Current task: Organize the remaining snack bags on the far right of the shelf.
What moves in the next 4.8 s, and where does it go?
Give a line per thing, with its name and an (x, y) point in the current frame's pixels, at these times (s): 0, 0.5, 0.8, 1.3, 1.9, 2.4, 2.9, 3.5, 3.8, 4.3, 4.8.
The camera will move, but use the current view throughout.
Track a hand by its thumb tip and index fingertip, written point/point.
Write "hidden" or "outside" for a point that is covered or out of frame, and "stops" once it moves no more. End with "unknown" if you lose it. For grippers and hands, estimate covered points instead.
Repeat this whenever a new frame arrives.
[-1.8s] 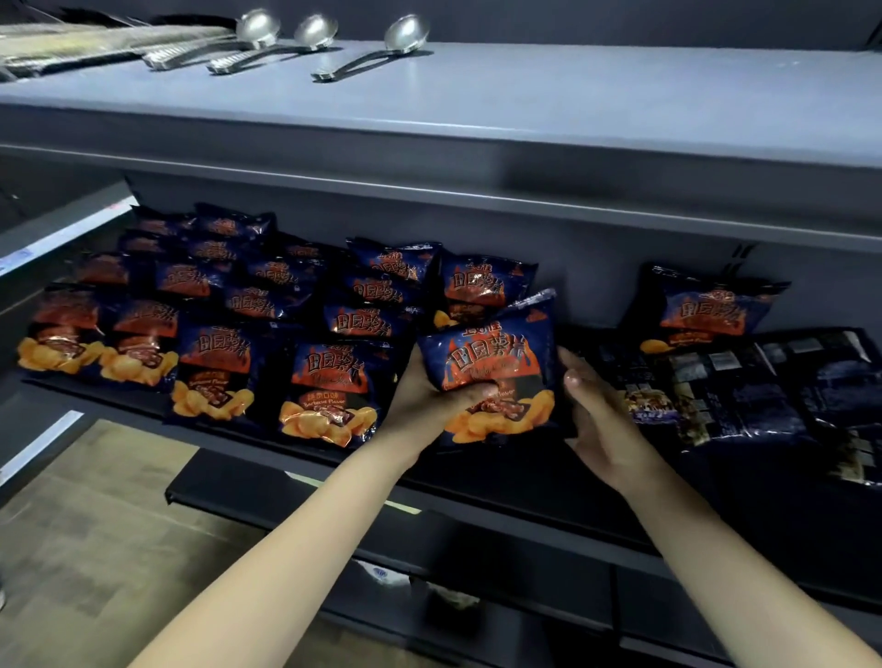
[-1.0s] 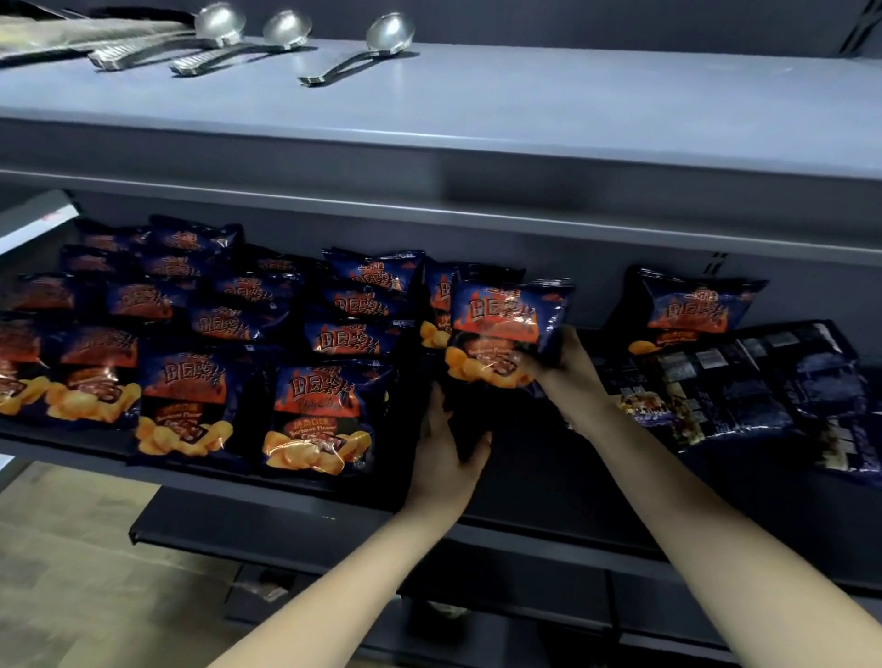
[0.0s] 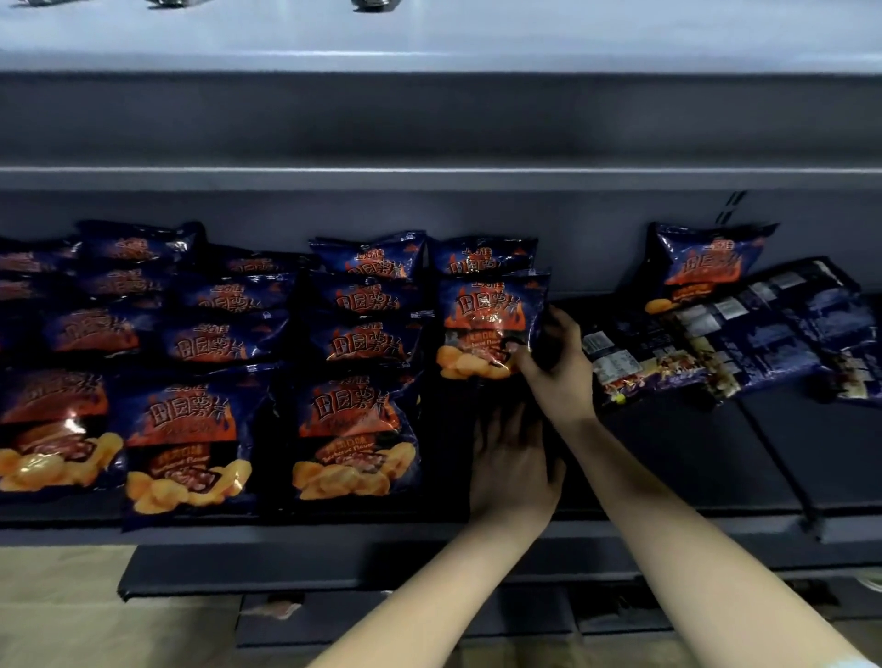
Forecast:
blue and orange chip bag: (744, 342) (744, 342) (744, 342) (744, 342) (745, 330) (758, 322) (773, 297) (720, 367) (654, 373) (583, 429) (535, 379)
left hand: (554, 451)/(534, 399) (554, 439)/(536, 394) (600, 397)/(591, 357) (743, 386)/(740, 335) (770, 395)/(768, 321) (757, 361)/(770, 296) (798, 309)/(787, 283) (735, 384)/(721, 380) (710, 404)/(657, 394) (609, 452)/(583, 405) (516, 397)/(486, 317)
right hand: (513, 348)/(546, 309) (530, 352)/(560, 319) (646, 342)/(665, 311) (799, 364)/(813, 334) (806, 419)/(813, 369) (850, 405)/(855, 341) outside/(874, 318) (802, 367)/(760, 338) (709, 396)/(694, 378) (687, 381)/(671, 346) (558, 413)/(557, 385)

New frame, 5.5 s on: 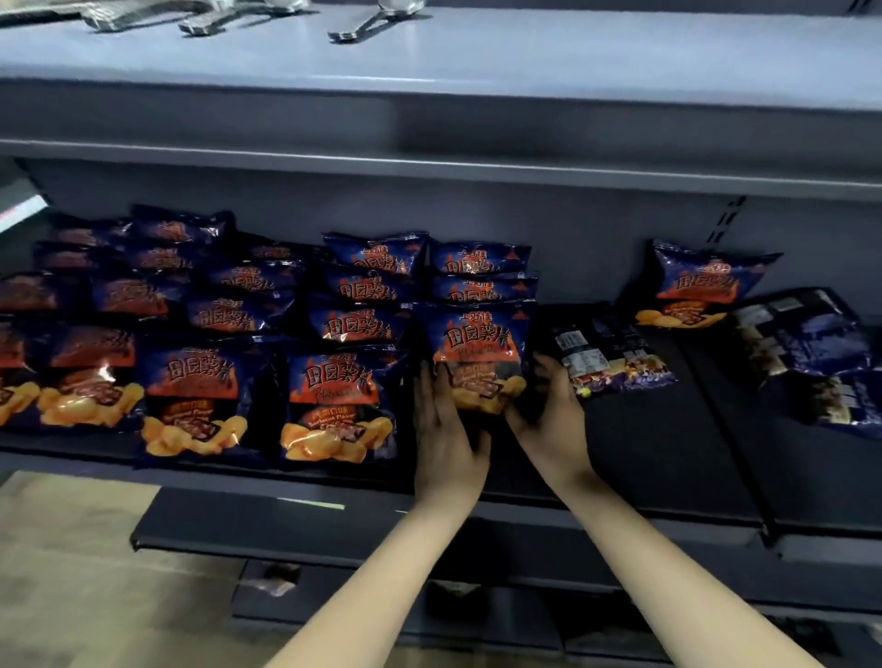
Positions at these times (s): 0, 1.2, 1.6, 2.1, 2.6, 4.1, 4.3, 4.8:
blue and orange chip bag: (477, 355) (478, 358) (476, 365) (480, 334) stops
blue and orange chip bag: (606, 354) (606, 354) (606, 354) (606, 354) (603, 351) (523, 429) (501, 413) (486, 403)
left hand: (480, 428)/(436, 362) (494, 451)/(500, 396) (501, 456)/(520, 425) (602, 388)/(569, 333) (602, 407)/(576, 344) (498, 386)/(463, 368) (482, 406)/(419, 351) (451, 408)/(424, 354)
right hand: (502, 406)/(531, 359) (521, 395)/(526, 438) (539, 393)/(535, 437) (633, 385)/(645, 342) (615, 412)/(634, 363) (540, 453)/(544, 394) (508, 441)/(534, 363) (482, 421)/(555, 355)

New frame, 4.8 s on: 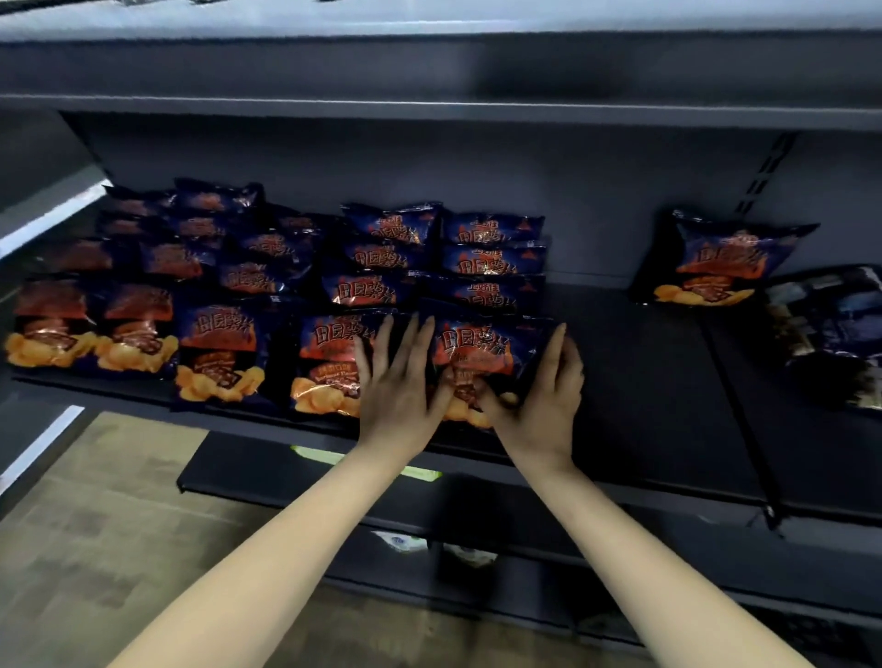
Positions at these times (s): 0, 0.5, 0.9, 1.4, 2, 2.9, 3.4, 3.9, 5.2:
blue and orange chip bag: outside outside outside outside outside outside outside outside (662, 346)
left hand: (449, 369)/(427, 317) (445, 367)/(425, 319) (444, 367)/(421, 317) (451, 370)/(436, 310) (710, 386)/(708, 314) outside outside outside/(877, 337) (619, 327)/(596, 333)
right hand: (476, 381)/(555, 321) (466, 384)/(519, 316) (465, 379)/(518, 315) (505, 368)/(549, 320) (722, 380)/(744, 322) outside outside outside (747, 334)/(708, 345)

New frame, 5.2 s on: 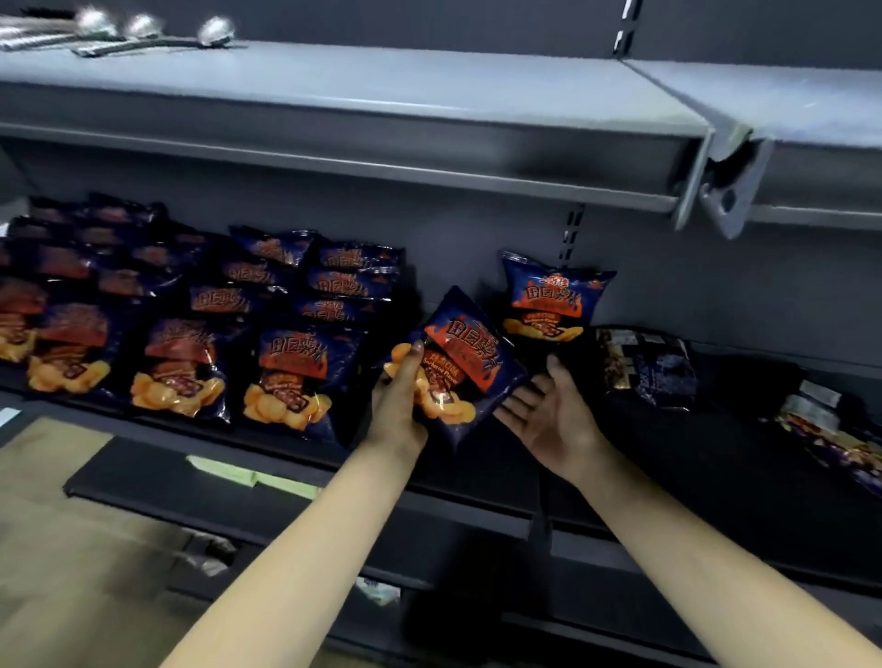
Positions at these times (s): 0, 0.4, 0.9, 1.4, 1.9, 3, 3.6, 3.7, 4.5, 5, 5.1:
blue and orange chip bag: (456, 365) (481, 343) (446, 300) (444, 275) stops
blue and orange chip bag: (551, 299) (551, 299) (551, 299) (551, 299) (552, 300) (505, 387) (443, 331) (440, 329) (429, 329) stops
left hand: (425, 346)/(422, 353) (452, 366)/(420, 348) (463, 412)/(466, 386) (459, 413)/(464, 387) (548, 294)/(539, 249) (490, 355)/(503, 324) (438, 410)/(429, 351) (436, 409)/(421, 352) (443, 415)/(445, 360) (453, 405)/(461, 358) (477, 387)/(483, 347)
right hand: (528, 358)/(506, 368) (485, 375)/(492, 353) (464, 324)/(476, 315) (470, 339)/(491, 318) (596, 373)/(619, 338) (516, 389)/(527, 368) (463, 340)/(475, 322) (458, 337)/(476, 326) (475, 359)/(493, 340) (489, 358)/(504, 336) (522, 357)/(533, 332)

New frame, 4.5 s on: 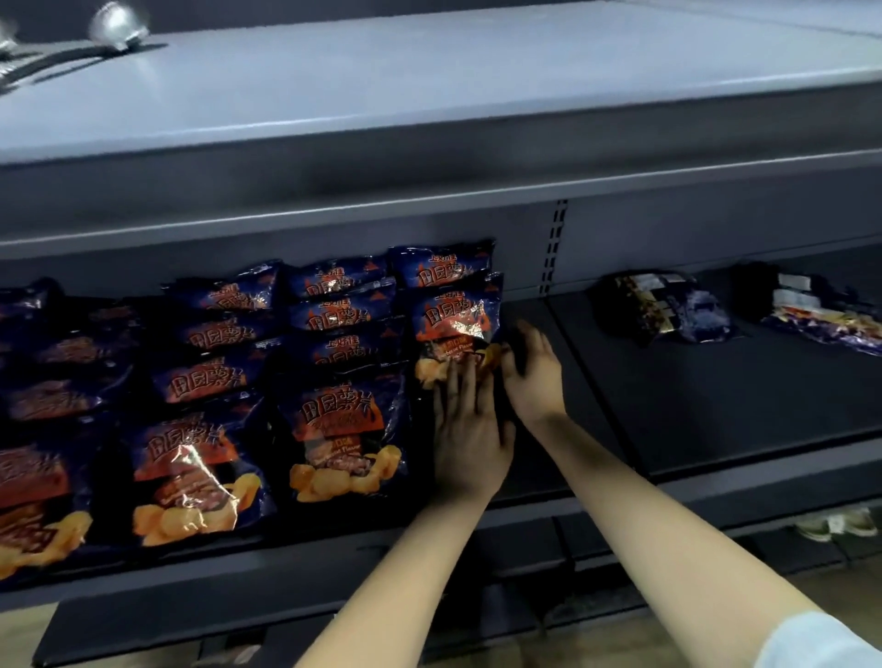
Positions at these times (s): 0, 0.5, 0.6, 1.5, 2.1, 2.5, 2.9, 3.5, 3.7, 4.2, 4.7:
blue and orange chip bag: (671, 306) (671, 306) (671, 306) (678, 304) (717, 283) (679, 374) (614, 341) (562, 428) (539, 386) (496, 363) (483, 369)
left hand: (502, 415)/(485, 360) (513, 402)/(502, 352) (536, 377)/(521, 334) (677, 346)/(660, 298) (710, 281)/(677, 278) (655, 333)/(634, 354) (604, 374)/(572, 368) (525, 414)/(507, 383) (505, 365)/(465, 338) (475, 379)/(452, 328) (442, 408)/(427, 359)
right hand: (509, 348)/(517, 323) (527, 343)/(530, 316) (564, 332)/(562, 304) (698, 351)/(698, 301) (778, 300)/(783, 258) (723, 364)/(696, 346) (630, 372)/(618, 358) (573, 399)/(546, 361) (554, 382)/(541, 344) (511, 366)/(514, 333) (506, 386)/(532, 322)

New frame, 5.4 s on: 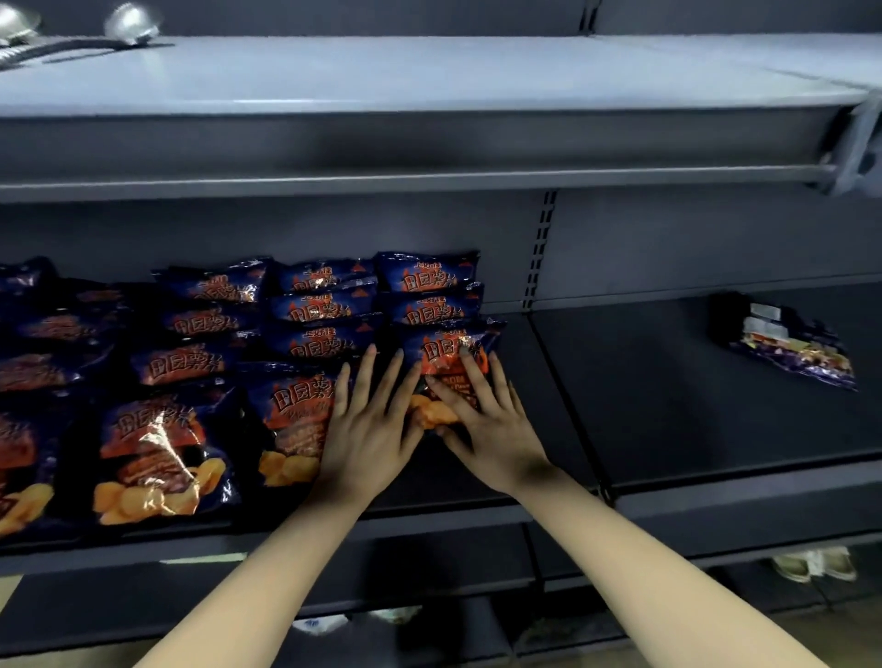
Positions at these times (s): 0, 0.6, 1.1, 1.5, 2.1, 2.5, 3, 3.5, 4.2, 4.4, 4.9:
blue and orange chip bag: (790, 340) (790, 340) (790, 340) (790, 340) (790, 340) (798, 336) (797, 339) (694, 323) (467, 376) (432, 392) (456, 430)
left hand: (422, 414)/(408, 363) (417, 417)/(408, 366) (457, 383)/(447, 325) (642, 364)/(642, 313) (783, 365)/(783, 313) (803, 365)/(780, 314) (804, 362)/(762, 312) (701, 371)/(668, 316) (462, 403)/(415, 372) (417, 412)/(394, 414) (407, 407)/(356, 367)
right hand: (440, 428)/(431, 374) (442, 432)/(431, 377) (480, 408)/(478, 348) (644, 373)/(659, 318) (820, 358)/(836, 310) (834, 374)/(848, 334) (832, 391)/(856, 331) (712, 385)/(738, 318) (540, 413)/(547, 333) (523, 398)/(532, 298) (498, 456)/(500, 402)

